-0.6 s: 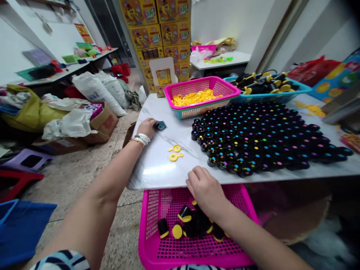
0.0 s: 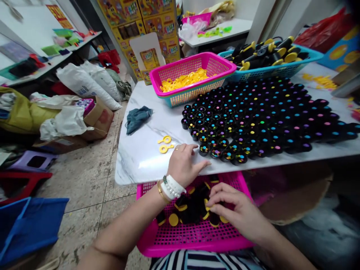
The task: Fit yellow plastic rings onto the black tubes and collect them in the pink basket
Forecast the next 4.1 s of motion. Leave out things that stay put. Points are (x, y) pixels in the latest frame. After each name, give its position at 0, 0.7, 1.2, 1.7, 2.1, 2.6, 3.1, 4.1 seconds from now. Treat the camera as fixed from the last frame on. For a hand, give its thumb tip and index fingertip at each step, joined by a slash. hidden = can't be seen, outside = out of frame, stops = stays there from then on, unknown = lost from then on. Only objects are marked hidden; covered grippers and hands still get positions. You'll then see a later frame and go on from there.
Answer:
yellow plastic ring: (207, 204) (209, 196) (185, 168) (183, 169) (179, 169) (178, 170) (176, 172) (192, 204)
black tube: (204, 150) (196, 160) (187, 170) (186, 172) (183, 173) (183, 177) (182, 175) (190, 208)
left hand: (209, 163)/(200, 150) (201, 164)/(198, 156) (190, 173)/(190, 169) (188, 175)/(187, 172) (186, 176)/(184, 173) (183, 166)/(184, 174) (183, 178)/(183, 166) (197, 216)/(198, 198)
right hand: (212, 205)/(209, 210) (212, 195)/(210, 193) (186, 160)/(195, 166) (185, 162)/(194, 167) (180, 163)/(189, 168) (182, 163)/(190, 167) (187, 163)/(189, 170) (195, 202)/(196, 201)

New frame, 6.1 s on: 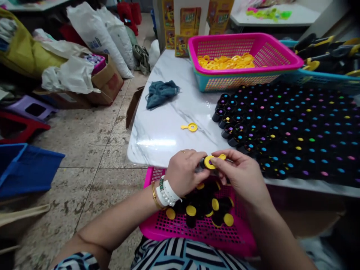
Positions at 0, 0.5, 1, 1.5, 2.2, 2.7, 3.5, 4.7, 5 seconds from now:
yellow plastic ring: (210, 162) (212, 163) (212, 163) (210, 162) (211, 160) (214, 197) hidden hidden hidden
black tube: (204, 163) (204, 165) (206, 171) (207, 168) (207, 166) (209, 200) hidden hidden hidden
yellow plastic ring: (192, 127) (192, 127) (192, 127) (192, 127) (192, 127) (192, 127) (236, 190) (214, 161) (219, 161)
black tube: hidden hidden hidden hidden hidden hidden (249, 199) (214, 164) (220, 170)
left hand: (209, 168)/(208, 160) (210, 172)/(208, 164) (211, 162)/(207, 164) (213, 171)/(213, 161) (215, 171)/(213, 160) (211, 201)/(206, 189) (263, 203)/(258, 197) (223, 170)/(220, 161) (224, 162)/(219, 164)
right hand: (212, 159)/(213, 158) (208, 158)/(214, 158) (211, 159)/(214, 160) (218, 160)/(213, 159) (208, 159)/(210, 157) (212, 203)/(210, 192) (257, 203)/(246, 190) (225, 157)/(223, 159) (224, 156)/(224, 155)

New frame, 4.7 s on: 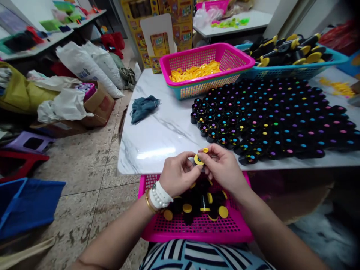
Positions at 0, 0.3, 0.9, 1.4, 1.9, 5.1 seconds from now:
yellow plastic ring: (199, 159) (202, 159) (199, 162) (201, 159) (191, 185) hidden
black tube: (193, 161) (198, 166) (194, 168) (196, 166) (186, 191) hidden
left hand: (201, 166)/(199, 158) (200, 158)/(199, 161) (200, 168)/(200, 157) (201, 165)/(196, 161) (191, 197)/(190, 191) outside/(191, 18)
right hand: (198, 153)/(200, 156) (198, 153)/(200, 152) (197, 159)/(195, 156) (198, 163)/(193, 157) (241, 181)/(235, 182) unknown

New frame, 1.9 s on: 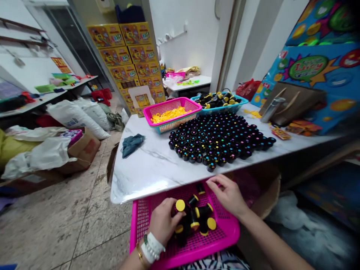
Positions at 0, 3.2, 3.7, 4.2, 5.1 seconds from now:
handful of yellow plastic rings: hidden (167, 105) (148, 141) (156, 159) (157, 154)
yellow plastic ring: hidden hidden hidden (140, 191) (132, 199)
left hand: (181, 214)/(179, 209) (162, 84)/(162, 93) (135, 123)/(140, 127) (144, 143)/(147, 142) (115, 146)/(125, 149)

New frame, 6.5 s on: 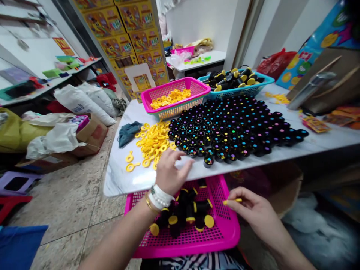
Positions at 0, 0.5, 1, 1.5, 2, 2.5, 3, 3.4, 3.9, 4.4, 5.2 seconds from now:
yellow plastic ring: (229, 202) (224, 184) (192, 174) (193, 173) (193, 176) (194, 176) hidden hidden hidden hidden hidden
black tube: (209, 160) (205, 164) (182, 177) (184, 179) (185, 182) (184, 180) hidden hidden hidden hidden hidden
yellow plastic ring: hidden (157, 166) (157, 166) (157, 166) (157, 166) (157, 166) (157, 167) (158, 164) (194, 176) (205, 180) (194, 169)
black tube: hidden hidden hidden hidden hidden hidden hidden hidden (191, 153) (193, 153) (191, 162)
left hand: (189, 158)/(182, 153) (208, 169)/(201, 163) (191, 178)/(186, 172) (187, 172)/(188, 174) (190, 183)/(190, 174) (190, 186)/(189, 179) (160, 173)/(159, 174) (160, 165)/(155, 166) (191, 181)/(186, 173) (194, 159)/(191, 153) (191, 174)/(186, 161)
right hand: (227, 202)/(228, 200) (224, 179)/(222, 175) (186, 167)/(187, 170) (184, 167)/(187, 171) (194, 166)/(187, 173) (183, 179)/(187, 178) (188, 193)/(189, 193) (191, 185)/(191, 188) (192, 175)/(191, 178) (207, 178)/(205, 179) (196, 165)/(195, 163)

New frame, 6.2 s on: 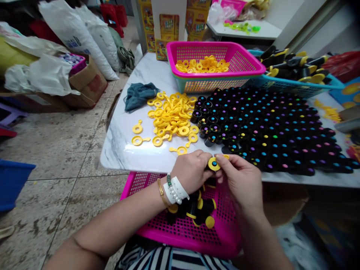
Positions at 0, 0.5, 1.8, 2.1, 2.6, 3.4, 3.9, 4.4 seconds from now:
yellow plastic ring: (182, 151) (182, 151) (196, 165) (203, 166) (215, 168) (204, 156) (206, 153) (202, 157)
black tube: hidden hidden (213, 139) (213, 139) (213, 135) (198, 155) (200, 155) (197, 159)
left hand: (214, 170)/(211, 163) (214, 160)/(214, 169) (192, 166)/(191, 164) (207, 155)/(210, 144) (213, 143)/(210, 144) (203, 160)/(206, 154) (206, 162)/(206, 159) (205, 162)/(205, 160)
right hand: (218, 157)/(217, 159) (218, 158)/(216, 158) (207, 173)/(208, 164) (201, 171)/(201, 167) (216, 170)/(215, 172) (205, 147)/(213, 154) (205, 148)/(211, 150) (201, 149)/(203, 148)

